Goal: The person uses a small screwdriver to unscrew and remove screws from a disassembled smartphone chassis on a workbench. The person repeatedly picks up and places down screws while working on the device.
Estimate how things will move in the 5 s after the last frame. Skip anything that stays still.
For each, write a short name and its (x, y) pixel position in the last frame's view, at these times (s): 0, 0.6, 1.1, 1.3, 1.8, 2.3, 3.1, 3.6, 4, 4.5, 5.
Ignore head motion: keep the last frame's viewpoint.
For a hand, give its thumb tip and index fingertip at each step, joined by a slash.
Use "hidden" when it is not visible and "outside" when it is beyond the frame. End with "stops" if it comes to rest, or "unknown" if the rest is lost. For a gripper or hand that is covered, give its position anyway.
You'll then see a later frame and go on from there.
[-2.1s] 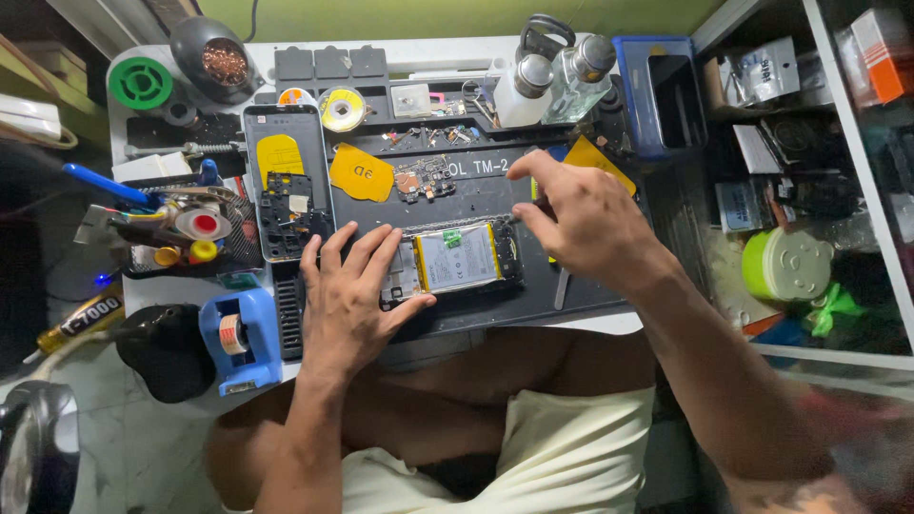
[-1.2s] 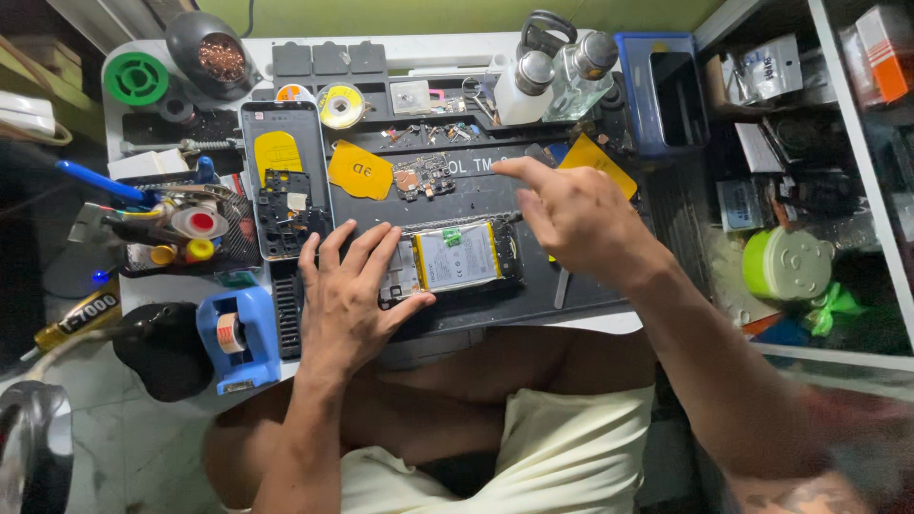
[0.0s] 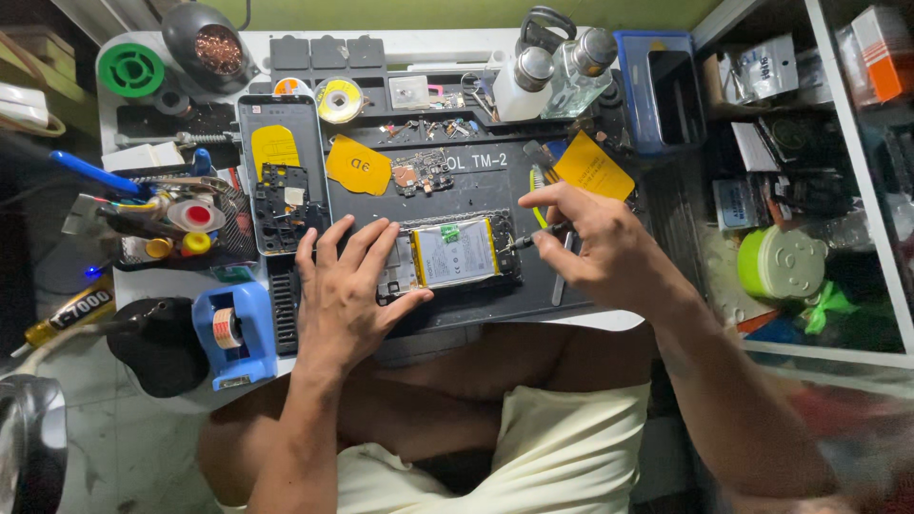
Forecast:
small black and silver precision screwdriver: (546, 233) (541, 232) (540, 232) (540, 233) (537, 235) (527, 240) (525, 234) (529, 235) (533, 232) (538, 233) (559, 203)
right hand: (541, 234)/(515, 201) (538, 234)/(515, 198) (538, 234)/(516, 197) (537, 234)/(514, 198) (531, 233)/(505, 201) (515, 230)/(503, 221) (517, 230)/(497, 211) (515, 240)/(486, 199) (524, 229)/(501, 202) (526, 235)/(507, 200) (558, 202)/(542, 170)

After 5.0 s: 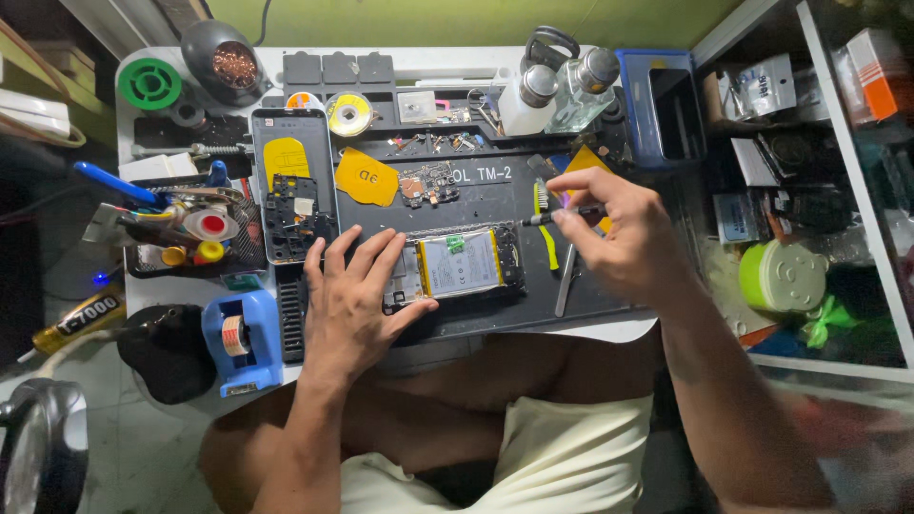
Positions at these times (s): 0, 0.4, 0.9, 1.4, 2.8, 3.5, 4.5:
small black and silver precision screwdriver: (563, 216) (545, 206) (543, 220) (556, 261) (555, 257) (555, 258) hidden
right hand: (562, 214)/(547, 183) (540, 209)/(533, 203) (546, 229)/(533, 218) (549, 265)/(538, 259) (545, 262)/(535, 253) (541, 262)/(535, 252) (533, 228)/(502, 203)

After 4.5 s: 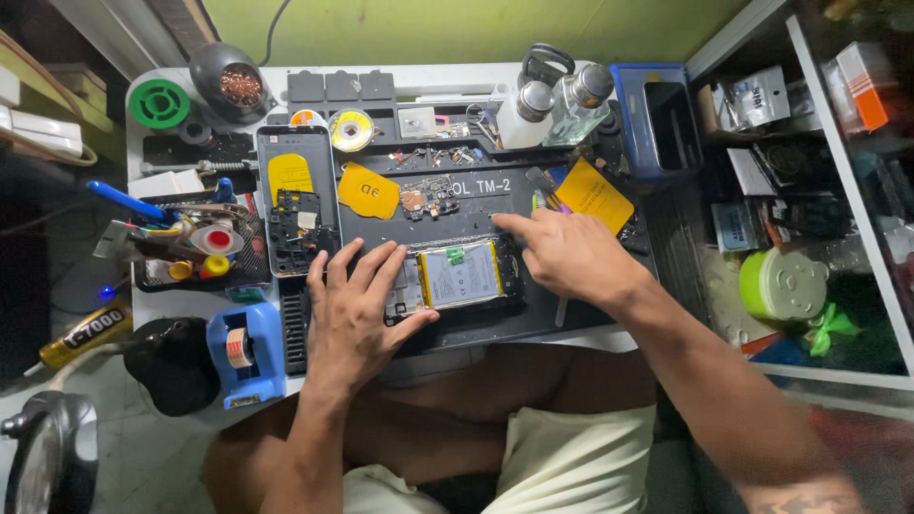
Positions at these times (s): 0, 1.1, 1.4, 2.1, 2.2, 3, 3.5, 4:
small black and silver precision screwdriver: hidden (572, 265) (572, 269) (568, 266) (568, 267) (544, 263) (538, 260) (536, 262)
right hand: (530, 241)/(499, 217) (575, 275)/(564, 262) (573, 272)/(561, 265) (564, 272)/(554, 265) (563, 271)/(553, 262) (539, 267)/(535, 259) (532, 259)/(510, 233) (536, 245)/(521, 224)

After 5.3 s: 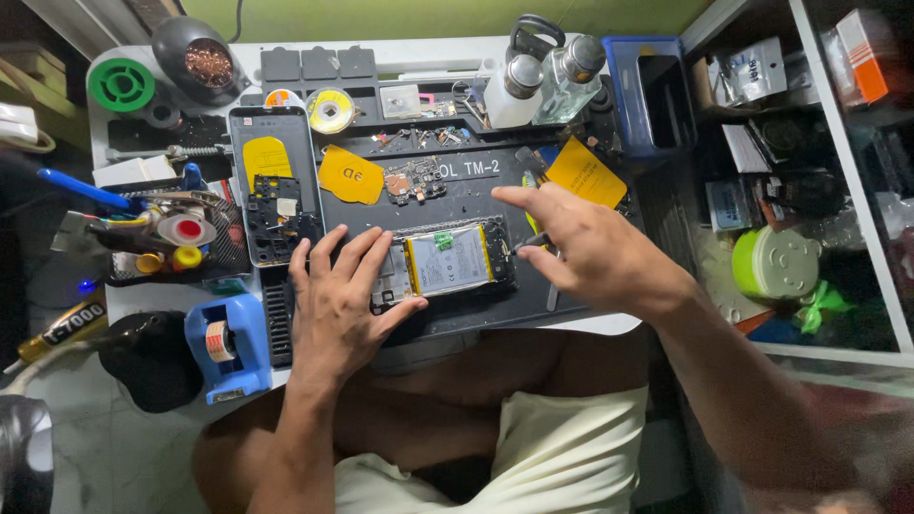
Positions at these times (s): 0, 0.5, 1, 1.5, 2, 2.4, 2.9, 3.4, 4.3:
small black and silver precision screwdriver: (533, 243) (529, 247) (539, 240) (536, 197) (534, 197) (534, 197) (533, 197) (527, 201) (518, 209)
right hand: (525, 247)/(497, 192) (535, 239)/(519, 191) (536, 239)/(513, 201) (530, 197)/(515, 190) (532, 229)/(503, 207) (531, 221)/(498, 195) (549, 217)/(536, 182) (526, 214)/(499, 196) (524, 223)/(506, 192)

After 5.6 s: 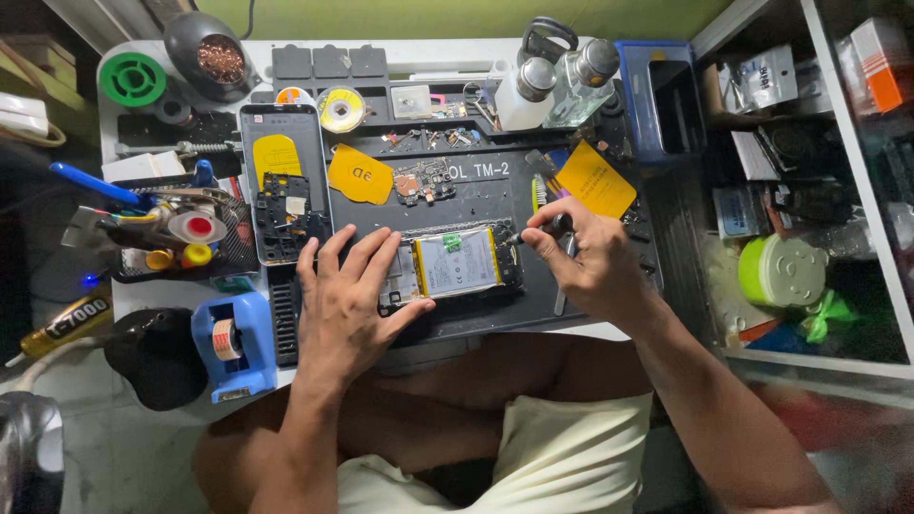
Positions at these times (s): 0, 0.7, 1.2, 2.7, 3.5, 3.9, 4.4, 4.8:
small black and silver precision screwdriver: (550, 228) (549, 229) (541, 239) (515, 238) (519, 235) (529, 232) stops
right hand: (532, 234)/(533, 232) (532, 236)/(533, 234) (527, 248)/(517, 240) (515, 223)/(488, 209) (517, 234)/(475, 206) (509, 227)/(487, 196) (520, 234)/(489, 195) (519, 236)/(492, 199)

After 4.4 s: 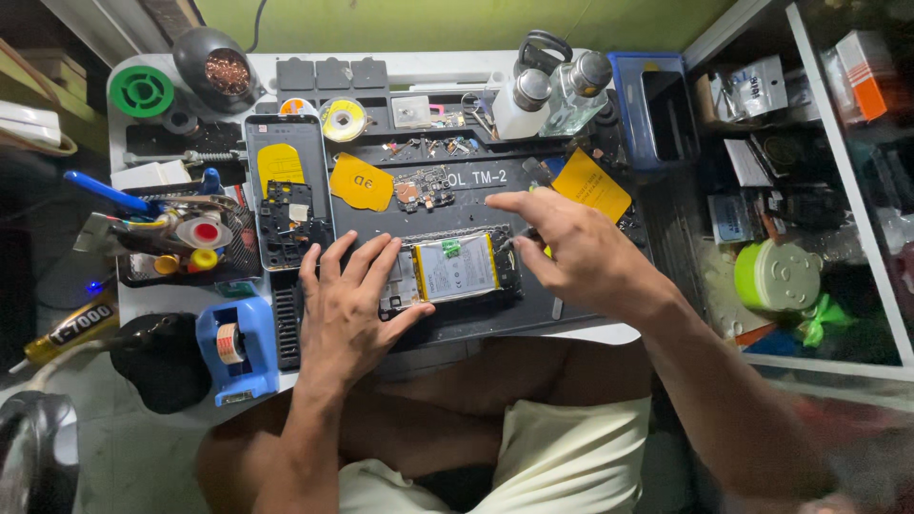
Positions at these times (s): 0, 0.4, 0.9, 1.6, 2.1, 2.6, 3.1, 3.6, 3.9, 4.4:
small black and silver precision screwdriver: (526, 237) (525, 238) (544, 227) (538, 232) (537, 233) (535, 236) (532, 238) (554, 207) (543, 225) hidden
right hand: (516, 239)/(486, 202) (515, 241)/(489, 206) (528, 223)/(506, 196) (528, 231)/(507, 208) (525, 232)/(507, 203) (525, 237)/(502, 209) (527, 240)/(500, 215) (548, 212)/(539, 201) (546, 231)/(539, 224) (530, 237)/(503, 222)

